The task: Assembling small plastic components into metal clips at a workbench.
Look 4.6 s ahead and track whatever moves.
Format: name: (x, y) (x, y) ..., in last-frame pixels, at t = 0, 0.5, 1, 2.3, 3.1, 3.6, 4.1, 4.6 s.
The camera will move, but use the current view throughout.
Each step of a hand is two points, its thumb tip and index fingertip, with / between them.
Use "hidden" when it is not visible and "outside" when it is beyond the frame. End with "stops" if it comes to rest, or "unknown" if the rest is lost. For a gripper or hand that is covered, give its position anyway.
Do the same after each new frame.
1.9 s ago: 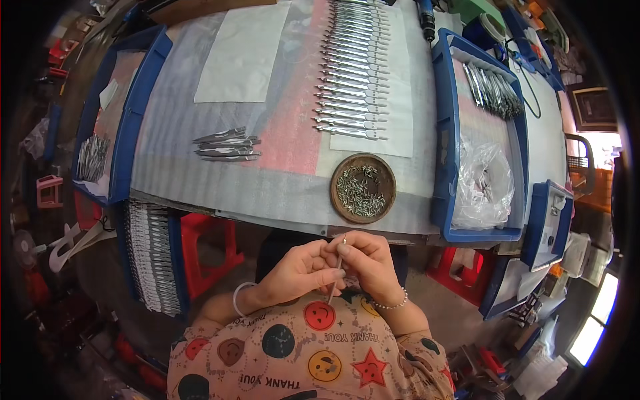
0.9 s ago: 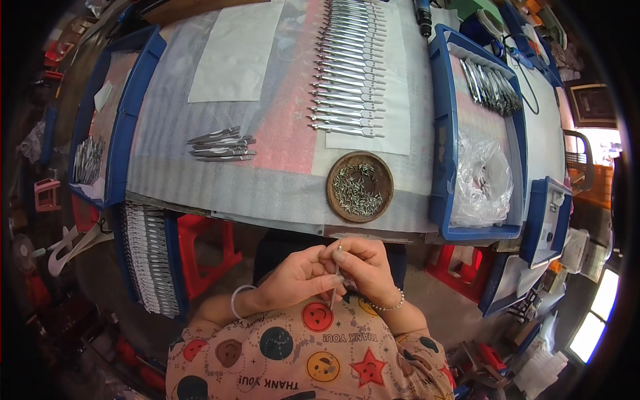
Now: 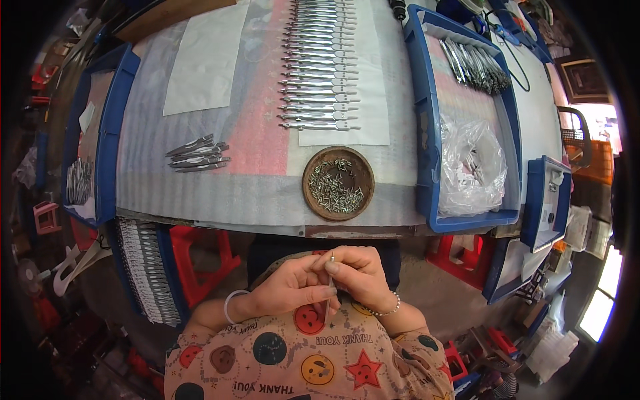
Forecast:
slim silver metal clip arm: (330, 289) (329, 289) (325, 286) (328, 288) (328, 284) (307, 246) (306, 257) (294, 244)
left hand: (332, 292)/(340, 276) (331, 290)/(339, 274) (329, 287)/(338, 272) (331, 288)/(342, 272) (331, 283)/(342, 268) (285, 231)/(301, 233) (286, 242)/(303, 241) (285, 231)/(308, 227)
right hand: (330, 263)/(318, 267) (328, 265)/(318, 269) (325, 261)/(316, 266) (327, 264)/(319, 268) (328, 257)/(321, 263) (353, 284)/(342, 257) (462, 59)/(464, 53) (452, 52)/(455, 48)

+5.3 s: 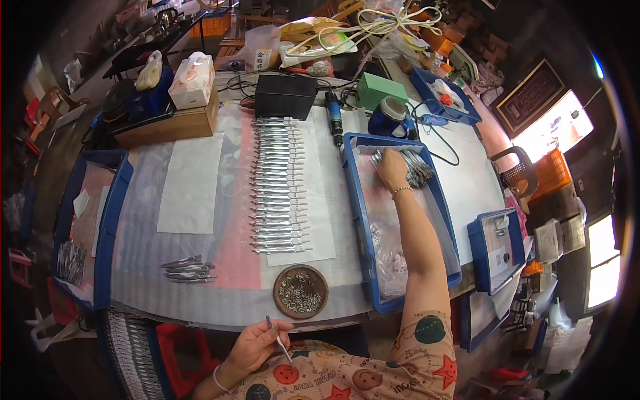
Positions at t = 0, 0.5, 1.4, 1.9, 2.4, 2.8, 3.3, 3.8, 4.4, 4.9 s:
slim silver metal clip arm: (279, 339) (278, 344) (290, 346) (295, 344) (297, 346) (299, 348) (301, 351) (307, 347) (310, 350) (318, 345)
slim silver metal clip arm: hidden (394, 184) (297, 347) (302, 339) (306, 343) (306, 347) (306, 351) (311, 347) (314, 350) (322, 345)
left hand: (271, 330)/(287, 327) (271, 334)/(287, 327) (288, 344)/(292, 340) (297, 350)/(295, 344) (302, 353)/(300, 349) (304, 353)/(301, 352) (308, 338)/(306, 339) (311, 333)/(310, 335) (321, 335)/(317, 337) (323, 324)/(322, 332)
right hand: (385, 160)/(385, 156) (388, 167)/(388, 169) (303, 341)/(299, 336) (300, 344)/(299, 338) (304, 346)/(304, 341) (303, 344)/(305, 343) (306, 322)/(310, 327) (310, 318)/(314, 322) (322, 319)/(325, 325) (328, 314)/(330, 321)

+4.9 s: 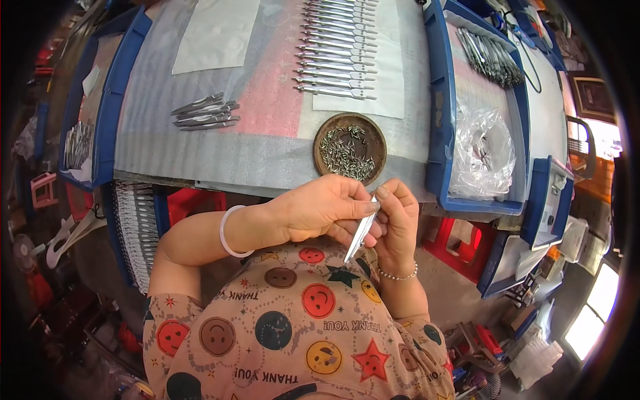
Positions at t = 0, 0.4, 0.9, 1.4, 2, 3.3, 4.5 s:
slim silver metal clip arm: (359, 230) (361, 232) (348, 243) (345, 234) (345, 238) (378, 239) (328, 241)
slim silver metal clip arm: (364, 231) (366, 234) (353, 245) (350, 236) (350, 239) (383, 242) (334, 241)
left hand: (375, 201)/(370, 212) (378, 205)/(373, 214) (368, 226)/(354, 231) (366, 215)/(351, 221) (369, 222)/(352, 226) (405, 225)/(388, 230) (339, 220)/(332, 226)
right hand: (382, 189)/(382, 199) (392, 191)/(389, 207) (374, 201)/(377, 212) (369, 193)/(372, 202) (375, 197)/(376, 205) (409, 204)/(407, 214) (341, 193)/(346, 203)

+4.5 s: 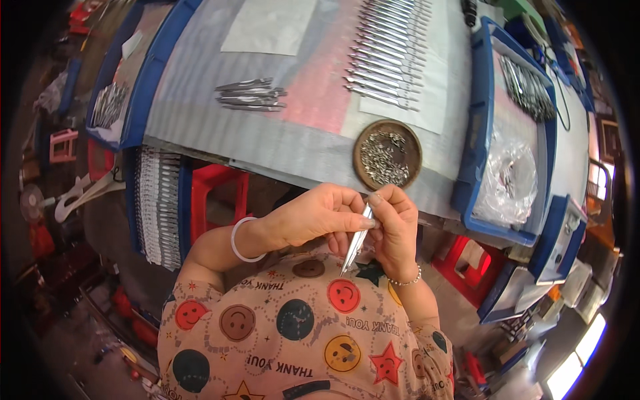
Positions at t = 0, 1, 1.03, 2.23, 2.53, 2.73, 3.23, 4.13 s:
slim silver metal clip arm: (355, 238) (331, 225) (331, 225) (323, 215) (324, 213) (326, 218) (331, 221) (343, 237)
slim silver metal clip arm: (360, 239) (330, 225) (330, 226) (319, 217) (320, 214) (325, 219) (420, 117) (437, 165)
left hand: (370, 219)/(361, 225) (337, 199)/(334, 207) (337, 200)/(334, 207) (327, 188)/(330, 198) (329, 188)/(328, 195) (335, 194)/(331, 198) (337, 214)/(339, 214) (349, 228)/(350, 229)
right hand: (374, 195)/(377, 204) (348, 175)/(353, 188) (348, 175)/(353, 188) (350, 165)/(348, 176) (348, 162)/(347, 175) (342, 167)/(347, 179) (436, 107)/(438, 103) (503, 88)/(505, 87)

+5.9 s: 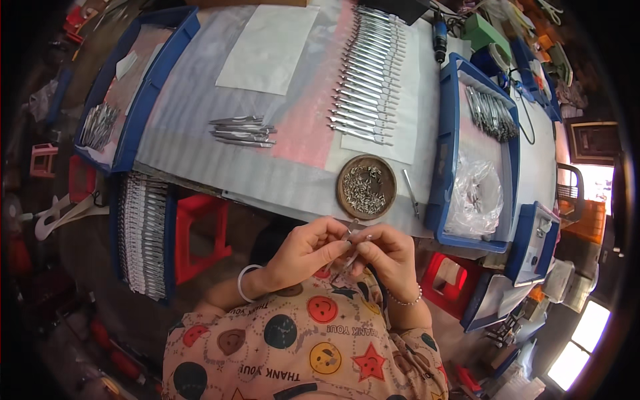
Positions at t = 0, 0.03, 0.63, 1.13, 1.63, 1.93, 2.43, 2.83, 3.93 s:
slim silver metal clip arm: (340, 250) (338, 251) hidden hidden (340, 258) (344, 252) (348, 257) (354, 257) (364, 271)
slim silver metal clip arm: (348, 262) (346, 263) (358, 242) (358, 245) (344, 260) (348, 253) (351, 259) (357, 260) (366, 275)
left hand: (342, 244)/(350, 234) (342, 245)/(349, 237) (343, 254)/(347, 246) (342, 258)/(347, 248) (350, 247)/(346, 246) (356, 237)/(346, 241) (364, 243)/(352, 244) (366, 239)/(363, 243) (375, 255)/(379, 275)
right hand: (364, 244)/(358, 241) (360, 246)/(356, 242) (349, 248)/(356, 238) (349, 248)/(356, 242) (357, 223)/(361, 230) (359, 214)/(363, 222) (369, 219)/(372, 228) (377, 222)/(378, 233) (462, 190)/(468, 187)

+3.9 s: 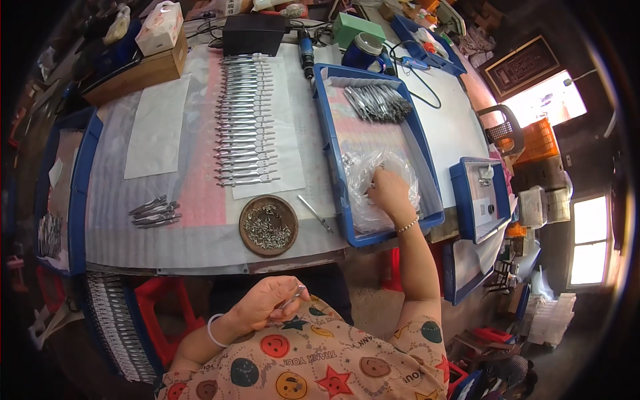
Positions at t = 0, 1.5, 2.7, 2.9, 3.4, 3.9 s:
slim silver metal clip arm: (288, 299) (276, 304) (273, 298) (271, 297) (268, 298) (253, 297)
slim silver metal clip arm: (291, 302) (279, 305) (276, 298) (275, 298) (272, 299) (257, 298)
small white plastic cap: hidden (283, 292) (282, 282) (279, 282) (276, 279) (261, 270)
left hand: (291, 282)/(305, 298) (278, 281)/(292, 298) (270, 273)/(289, 287) (268, 276)/(287, 288) (267, 272)/(283, 284) (251, 269)/(268, 277)
right hand: (373, 185)/(378, 180) (299, 289)/(286, 284) (282, 224)/(277, 234) (275, 223)/(271, 234) (265, 221)/(260, 231) (277, 220)/(274, 212)

